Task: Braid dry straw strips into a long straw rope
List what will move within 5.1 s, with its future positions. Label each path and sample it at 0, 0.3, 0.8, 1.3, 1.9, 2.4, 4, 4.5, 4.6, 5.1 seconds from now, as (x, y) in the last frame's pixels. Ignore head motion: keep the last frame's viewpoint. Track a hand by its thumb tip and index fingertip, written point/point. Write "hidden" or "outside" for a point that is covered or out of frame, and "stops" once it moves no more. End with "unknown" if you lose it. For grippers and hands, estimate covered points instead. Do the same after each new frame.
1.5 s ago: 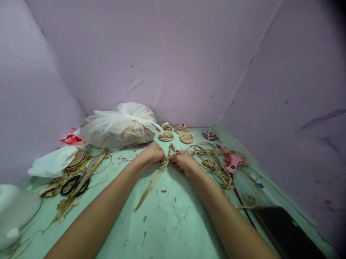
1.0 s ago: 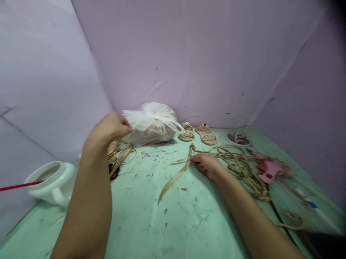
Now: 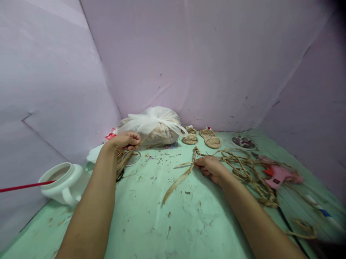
dry straw strip: (124, 160) (165, 176) (172, 173) (171, 181) (210, 187) (212, 187) hidden hidden hidden hidden
left hand: (142, 144)/(140, 144) (186, 158)/(182, 160) (189, 162)/(189, 163) (189, 163)/(188, 162) (195, 166)/(193, 162) (198, 164)/(198, 160) (191, 163)/(185, 161) (187, 164)/(188, 164) (189, 165)/(188, 165) (189, 158)/(189, 161)

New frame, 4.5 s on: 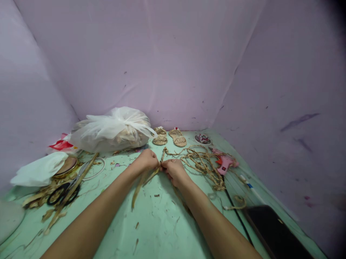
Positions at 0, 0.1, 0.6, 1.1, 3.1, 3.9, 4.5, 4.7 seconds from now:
left hand: (157, 167)/(157, 167) (158, 168)/(158, 168) (158, 161)/(158, 163) (162, 169)/(158, 167) (166, 177)/(164, 175) (160, 170)/(159, 170) stops
right hand: (162, 166)/(162, 168) (163, 166)/(165, 167) (163, 167)/(164, 167) (166, 168)/(164, 170) (164, 168)/(164, 169) (166, 171)/(165, 169) (164, 174)/(164, 173) (167, 174)/(165, 175)

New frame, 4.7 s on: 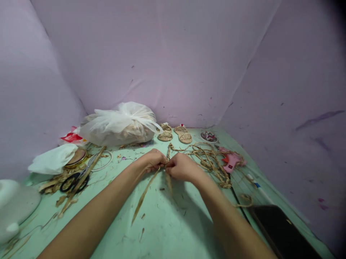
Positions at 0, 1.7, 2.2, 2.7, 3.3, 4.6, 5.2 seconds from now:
dry straw strip: (86, 175) (86, 175) (96, 176) (138, 163) (180, 163) (177, 169) (178, 169)
right hand: (172, 169)/(171, 170) (101, 156)/(103, 159) (100, 158)/(99, 157) (134, 136)/(145, 144) (172, 157)/(175, 162) (170, 164)/(170, 167) (170, 164)/(170, 168)

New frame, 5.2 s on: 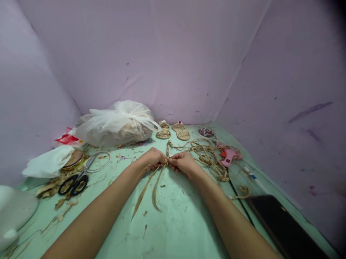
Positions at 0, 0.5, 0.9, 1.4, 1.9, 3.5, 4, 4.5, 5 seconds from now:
dry straw strip: (177, 166) (177, 167) (180, 172) (186, 180) hidden (146, 201) (146, 197) (145, 205) (147, 199)
left hand: (167, 162)/(166, 164) (165, 164)/(164, 166) (179, 176)/(181, 174) (164, 158)/(166, 157) (167, 164)/(163, 164) (166, 162)/(163, 162) (162, 164)/(162, 166) (167, 169)/(167, 166) unknown

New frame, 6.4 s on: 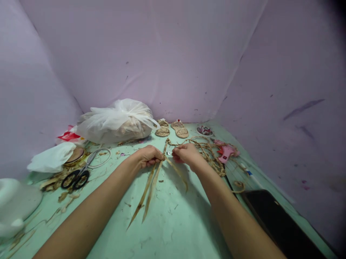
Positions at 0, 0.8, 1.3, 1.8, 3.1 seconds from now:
dry straw strip: (145, 193) (162, 193) (172, 193) (177, 197) (185, 217)
left hand: (163, 159)/(159, 159) (165, 167)/(165, 164) (161, 156)/(160, 160) (164, 165)/(162, 164) (163, 163)/(159, 162)
right hand: (173, 152)/(171, 155) (167, 161)/(166, 160) (165, 162)/(165, 163) (169, 164)/(166, 165) (162, 173)/(161, 172)

